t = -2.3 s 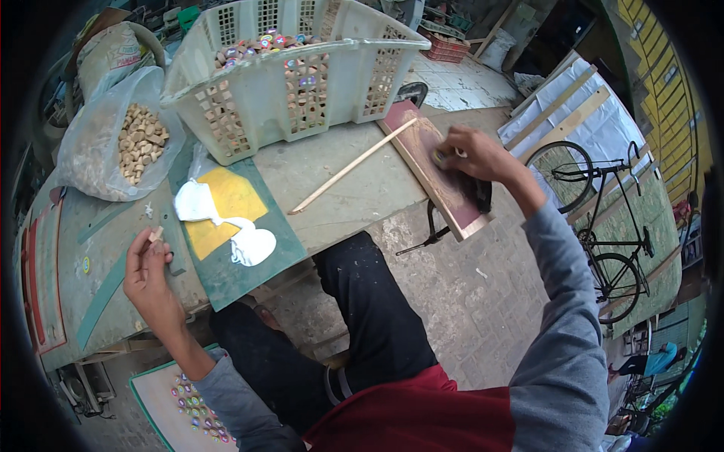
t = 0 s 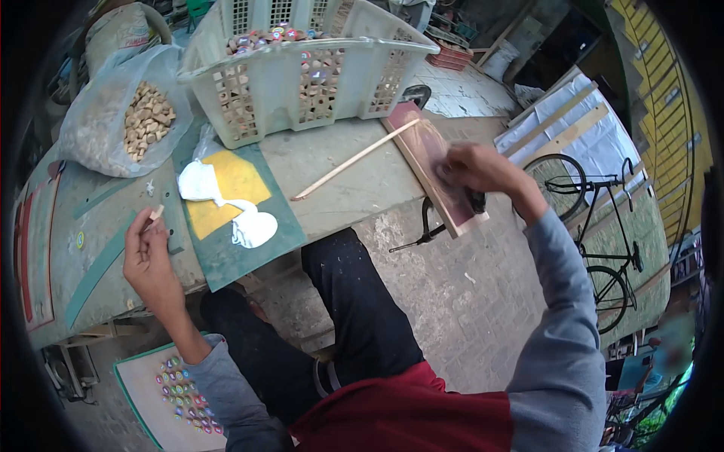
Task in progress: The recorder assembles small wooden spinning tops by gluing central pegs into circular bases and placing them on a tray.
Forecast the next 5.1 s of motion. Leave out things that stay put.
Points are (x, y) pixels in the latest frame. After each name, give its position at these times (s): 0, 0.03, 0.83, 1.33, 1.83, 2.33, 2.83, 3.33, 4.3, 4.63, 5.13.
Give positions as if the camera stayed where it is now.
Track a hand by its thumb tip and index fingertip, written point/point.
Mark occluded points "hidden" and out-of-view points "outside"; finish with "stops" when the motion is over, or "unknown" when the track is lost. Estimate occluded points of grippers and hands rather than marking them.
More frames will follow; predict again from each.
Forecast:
round wooden disc base with yellow-green sticker: (445, 171) (448, 172) (425, 133) (465, 163) (380, 152) (374, 156) (375, 155) (306, 243) (300, 259) (303, 266) (304, 273)
small wooden peg: (156, 214) (157, 212) (155, 210) (178, 213) (216, 229) (235, 227) (217, 214) (241, 265) (286, 274) (286, 279) (290, 286)
left hand: (155, 228)/(147, 210) (156, 228)/(147, 209) (154, 220)/(148, 205) (171, 223)/(168, 205) (212, 241)/(207, 224) (231, 238)/(228, 220) (217, 230)/(210, 211) (243, 279)/(225, 258) (281, 287)/(274, 270) (281, 294)/(274, 274) (286, 300)/(280, 281)
right hand: (443, 166)/(444, 157) (446, 176)/(447, 166) (429, 137)/(432, 132) (487, 176)/(458, 146) (381, 162)/(381, 142) (375, 166)/(376, 146) (375, 166)/(378, 146) (321, 265)/(302, 221) (319, 277)/(295, 233) (316, 287)/(295, 243) (314, 294)/(299, 253)

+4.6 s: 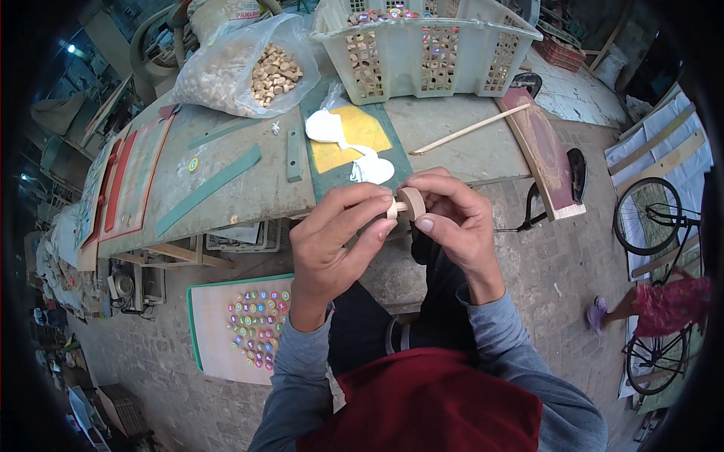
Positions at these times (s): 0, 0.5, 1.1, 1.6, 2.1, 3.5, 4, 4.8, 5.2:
round wooden disc base with yellow-green sticker: (412, 205) (411, 211) (409, 208) (381, 214) (202, 320) (243, 357) hidden hidden hidden
small wooden peg: (395, 208) (397, 215) (416, 198) (385, 199) (205, 311) hidden hidden hidden hidden
left hand: (387, 222)/(386, 199) (390, 228)/(390, 206) (398, 238)/(388, 182) (382, 228)/(358, 190) (204, 321)/(195, 312) (230, 361)/(235, 365) (175, 311)/(179, 306) (288, 90)/(285, 83) (283, 93)/(280, 91)
right hand: (419, 224)/(409, 179) (415, 230)/(411, 188) (435, 201)/(388, 175) (419, 216)/(382, 198) (466, 223)/(461, 215) (449, 221)/(447, 215) (438, 227)/(439, 227) (445, 230)/(448, 234) (446, 230)/(449, 232)

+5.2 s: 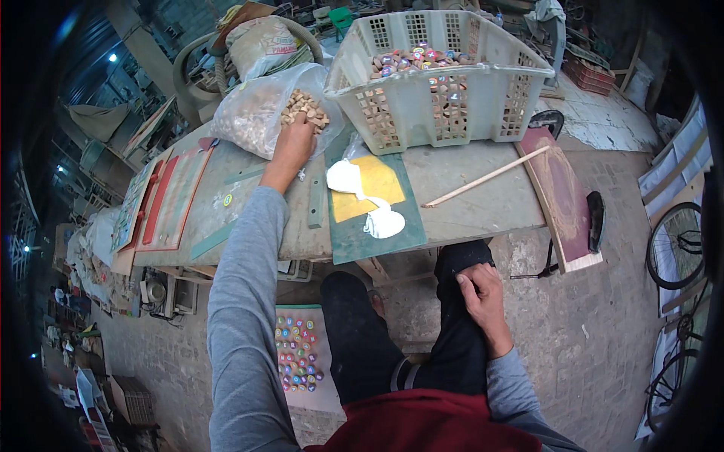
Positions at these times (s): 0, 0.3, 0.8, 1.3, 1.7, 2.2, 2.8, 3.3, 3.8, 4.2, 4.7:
small wooden peg: hidden (297, 130) (304, 189) (310, 193) (307, 193) (302, 192) (301, 193) (300, 194) (306, 191) (309, 185) (309, 184)
round wooden disc base with purple sticker: hidden hidden hidden hidden (429, 54) (533, 151) (564, 193) (565, 193) (571, 191) hidden hidden
left hand: (312, 136)/(310, 134) (299, 143)/(296, 126) (304, 192)/(298, 181) (307, 195)/(307, 186) (303, 197)/(304, 188) (299, 198)/(299, 189) (295, 196)/(296, 187) (295, 198)/(295, 188) (302, 197)/(303, 187) (310, 193)/(307, 182) (308, 190)/(306, 185)
right hand: (461, 277)/(463, 280) (466, 275)/(465, 277) (464, 41)/(457, 31) (456, 75)/(462, 81) (446, 71)/(435, 69) (546, 163)/(535, 156) (574, 208)/(563, 186) (572, 203)/(563, 187) (571, 192)/(569, 183) (576, 159)/(573, 152) (576, 154)/(574, 145)

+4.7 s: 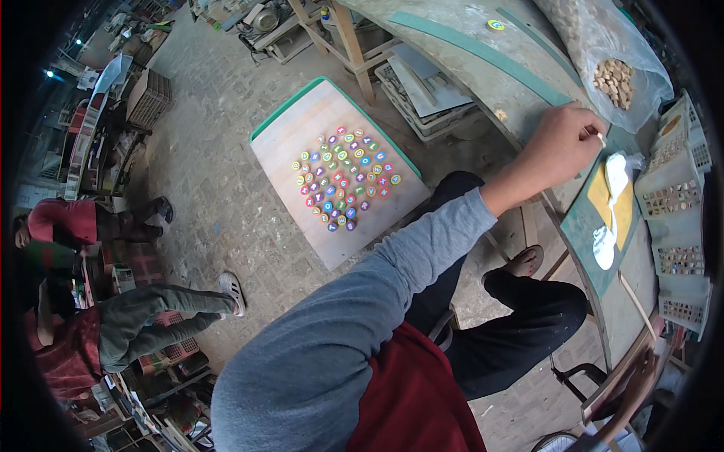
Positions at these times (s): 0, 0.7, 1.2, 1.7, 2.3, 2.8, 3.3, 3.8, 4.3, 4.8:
small wooden peg: (601, 138) (602, 140) (599, 137) (604, 180) (600, 217) (599, 219) (617, 194) (613, 282) (606, 302) (601, 308)
round wooden disc base with purple sticker: hidden hidden hidden (635, 320) (639, 304) (637, 302) (637, 301) (604, 316) stops
left hand: (596, 141)/(595, 132) (598, 142)/(599, 135) (598, 140)/(598, 130) (595, 178)/(608, 170) (591, 216)/(601, 208) (591, 218)/(601, 208) (610, 202)/(616, 189) (602, 284)/(620, 268) (592, 303)/(612, 292) (591, 302)/(610, 301)
right hand: (645, 358)/(650, 351) (623, 381)/(631, 372) (616, 393)/(622, 382) (627, 327)/(642, 316) (634, 310)/(644, 303) (631, 308)/(642, 301) (631, 308)/(642, 301) (595, 335)/(615, 304) (600, 331)/(614, 299) (593, 333)/(614, 304)

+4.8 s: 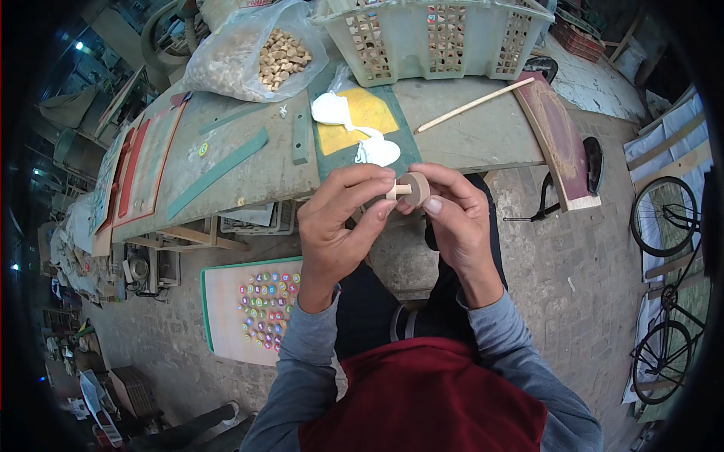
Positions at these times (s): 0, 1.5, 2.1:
small wooden peg: (396, 191) (353, 244) hidden
round wooden disc base with purple sticker: (414, 189) (362, 240) (233, 347)
left hand: (386, 201)/(387, 182) (361, 257)/(356, 218) (231, 349)/(227, 346)
right hand: (427, 203)/(414, 166) (386, 250)/(391, 184) (473, 204)/(467, 192)

